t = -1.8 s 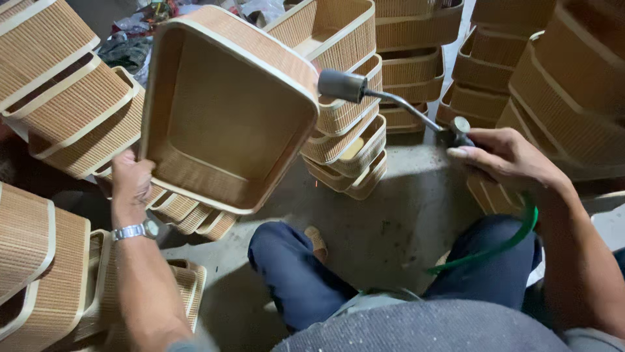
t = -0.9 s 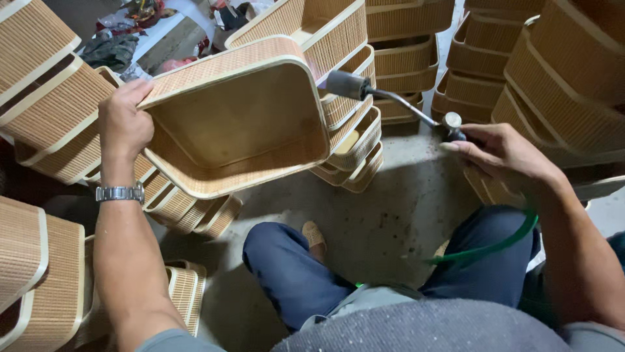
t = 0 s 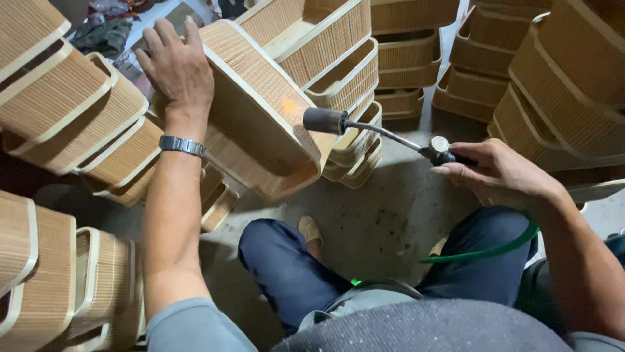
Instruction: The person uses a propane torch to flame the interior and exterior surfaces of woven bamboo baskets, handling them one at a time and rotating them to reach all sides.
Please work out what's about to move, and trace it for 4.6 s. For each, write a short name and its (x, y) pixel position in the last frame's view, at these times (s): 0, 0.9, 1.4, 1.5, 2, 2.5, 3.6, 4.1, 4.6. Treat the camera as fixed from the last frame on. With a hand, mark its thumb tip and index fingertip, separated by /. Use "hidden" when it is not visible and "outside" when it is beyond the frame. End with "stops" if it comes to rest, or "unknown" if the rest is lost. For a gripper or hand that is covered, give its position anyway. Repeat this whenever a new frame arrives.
propane torch with green hose: (383, 132) (352, 111) (334, 100) (332, 100) (361, 88) (376, 102) (361, 83) (326, 131) (293, 71)
tightly woven bamboo basket: (249, 112) (260, 139) (228, 133) (230, 131) (203, 141) (199, 156) (181, 131) (130, 131) (187, 146)
left hand: (188, 43)/(180, 21) (188, 95)/(211, 82) (167, 125)/(163, 118) (159, 126)/(158, 118) (104, 162)/(125, 161) (93, 193)/(111, 175) (114, 190)/(96, 174) (229, 199)/(235, 185) (294, 208)/(297, 193)
right hand: (438, 171)/(438, 158) (405, 147)/(408, 137) (400, 128)/(392, 113) (401, 124)/(395, 108) (433, 117)/(422, 97) (426, 130)/(438, 130) (412, 139)/(410, 128) (390, 166)/(386, 148) (301, 131)/(321, 125)

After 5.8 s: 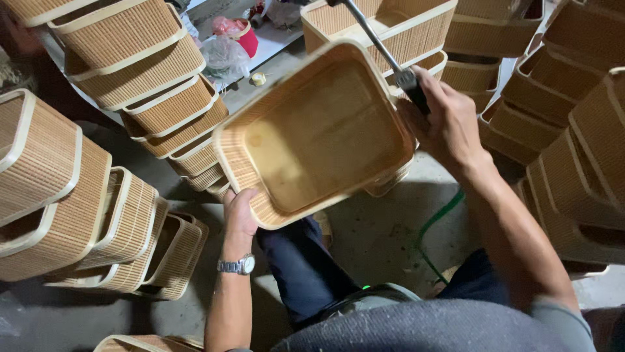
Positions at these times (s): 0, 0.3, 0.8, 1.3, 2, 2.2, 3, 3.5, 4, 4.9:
propane torch with green hose: (379, 47) (313, 142) (338, 119) (356, 118) (439, 76) (540, 81) (557, 110) (563, 119) (536, 110) (466, 89)
tightly woven bamboo basket: (314, 135) (290, 112) (260, 112) (236, 116) (247, 78) (285, 30) outside outside outside outside
left hand: (255, 189)/(253, 170) (256, 181)/(243, 167) (241, 190)/(208, 177) (225, 195)/(193, 187) (223, 159)/(198, 146) (244, 76)/(232, 53) (369, 30)/outside outside (418, 15)/outside (357, 22)/outside
right hand: (403, 105)/(412, 72) (357, 184)/(348, 155) (372, 173)/(371, 146) (389, 170)/(389, 143) (444, 147)/(452, 135) (519, 160)/(523, 146) (539, 188)/(538, 179) (540, 193)/(541, 180) (524, 179)/(520, 176) (471, 134)/(474, 116)

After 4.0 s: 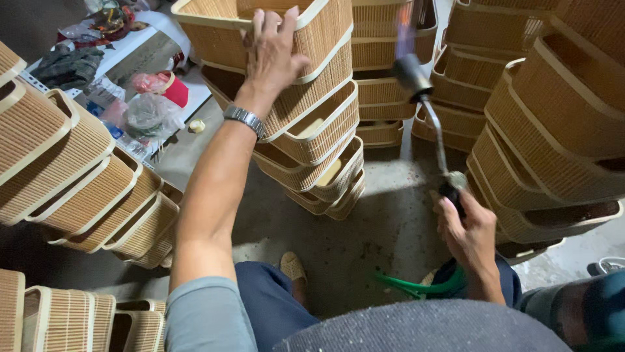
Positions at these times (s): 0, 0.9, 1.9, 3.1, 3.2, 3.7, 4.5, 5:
propane torch with green hose: (436, 132) (371, 124) (416, 108) (288, 165) (273, 173) (262, 179) (259, 184) (253, 233)
tightly woven bamboo basket: (266, 34) (252, 45) (252, 56) hidden hidden (260, 88) stops
left hand: (310, 60)/(295, 8) (253, 80)/(237, 40) (269, 60)/(234, 22) outside outside outside outside outside
right hand: (445, 200)/(441, 196) (387, 166)/(386, 147) (430, 181)/(435, 161) (327, 231)/(328, 215) (319, 240)/(324, 231) (315, 239)/(311, 223) (310, 235)/(306, 210) (310, 278)/(301, 254)

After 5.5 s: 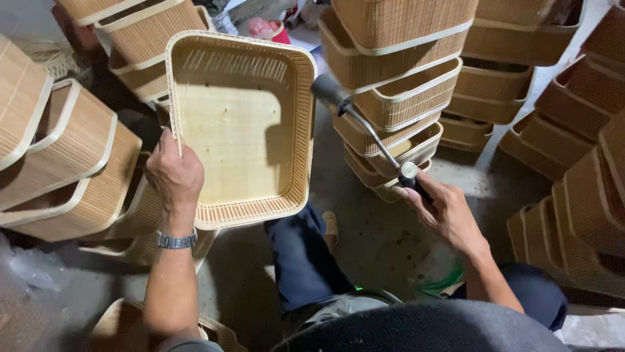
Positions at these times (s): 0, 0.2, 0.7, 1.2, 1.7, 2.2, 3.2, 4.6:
propane torch with green hose: (371, 135) (381, 118) (337, 95) (380, 98) (393, 111) (394, 135) (389, 60) (297, 172)
open-slatted bamboo basket: (241, 129) (249, 124) (275, 124) (270, 109) (269, 100) (264, 95) (282, 107) (313, 117)
left hand: (178, 142)/(175, 133) (186, 132)/(175, 118) (212, 132)/(202, 116) (215, 128)/(205, 113) (223, 129)/(216, 117) (225, 129)/(223, 129) (268, 165)/(260, 161) (299, 195)/(300, 191)
right hand: (404, 191)/(406, 166) (413, 179)/(414, 154) (377, 154)/(376, 127) (414, 159)/(419, 125) (428, 171)/(435, 139) (447, 197)/(439, 160) (376, 136)/(398, 130) (343, 201)/(335, 174)

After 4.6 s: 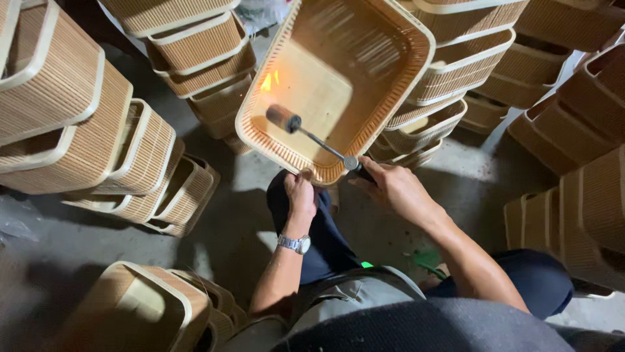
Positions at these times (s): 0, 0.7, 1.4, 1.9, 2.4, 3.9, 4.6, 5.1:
propane torch with green hose: (320, 143) (351, 107) (341, 129) (356, 115) (371, 149) (434, 113) (438, 107) (427, 147)
open-slatted bamboo basket: (334, 83) (298, 68) (282, 69) (288, 67) (277, 63) (255, 65) (272, 89) (282, 82)
left hand: (309, 167)/(310, 163) (294, 151)/(281, 141) (289, 146)/(265, 139) (290, 146)/(269, 136) (284, 141)/(260, 133) (222, 132)/(211, 128) (210, 110)/(211, 104) (209, 90)/(215, 87)
right hand: (368, 179)/(362, 149) (376, 158)/(385, 133) (370, 171)/(375, 146) (380, 164)/(388, 144) (406, 189)/(409, 161) (465, 164)/(467, 146) (459, 158)/(464, 153) (461, 197)/(460, 182)

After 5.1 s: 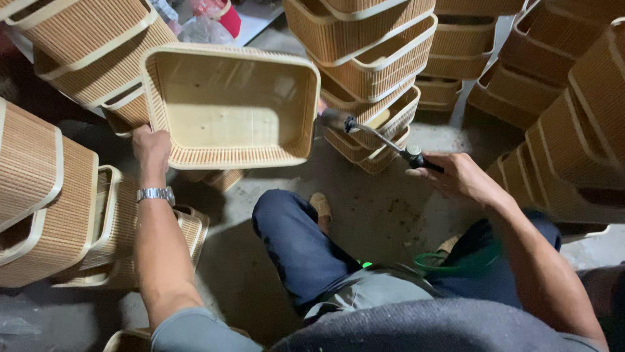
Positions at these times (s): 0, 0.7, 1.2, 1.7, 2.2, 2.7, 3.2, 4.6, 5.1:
propane torch with green hose: (378, 135) (373, 145) (378, 127) (385, 122) (373, 117) (365, 95) (364, 118) (347, 125) (357, 107)
open-slatted bamboo basket: (231, 108) (218, 91) (217, 96) (235, 105) (244, 95) (252, 99) (247, 120) (262, 124) (249, 126)
left hand: (161, 134)/(167, 129) (174, 137)/(172, 127) (167, 138)/(167, 130) (156, 118)/(152, 126) (164, 88)/(168, 77) (198, 64)/(200, 45) (236, 66)/(219, 43) (205, 97)/(215, 119) (187, 116)/(197, 130)
right hand: (420, 174)/(417, 160) (406, 179)/(404, 163) (414, 164)/(412, 156) (425, 163)/(420, 152) (413, 156)/(407, 143) (406, 142)/(402, 130) (407, 159)/(400, 144) (402, 153)/(389, 130) (403, 142)/(396, 125)

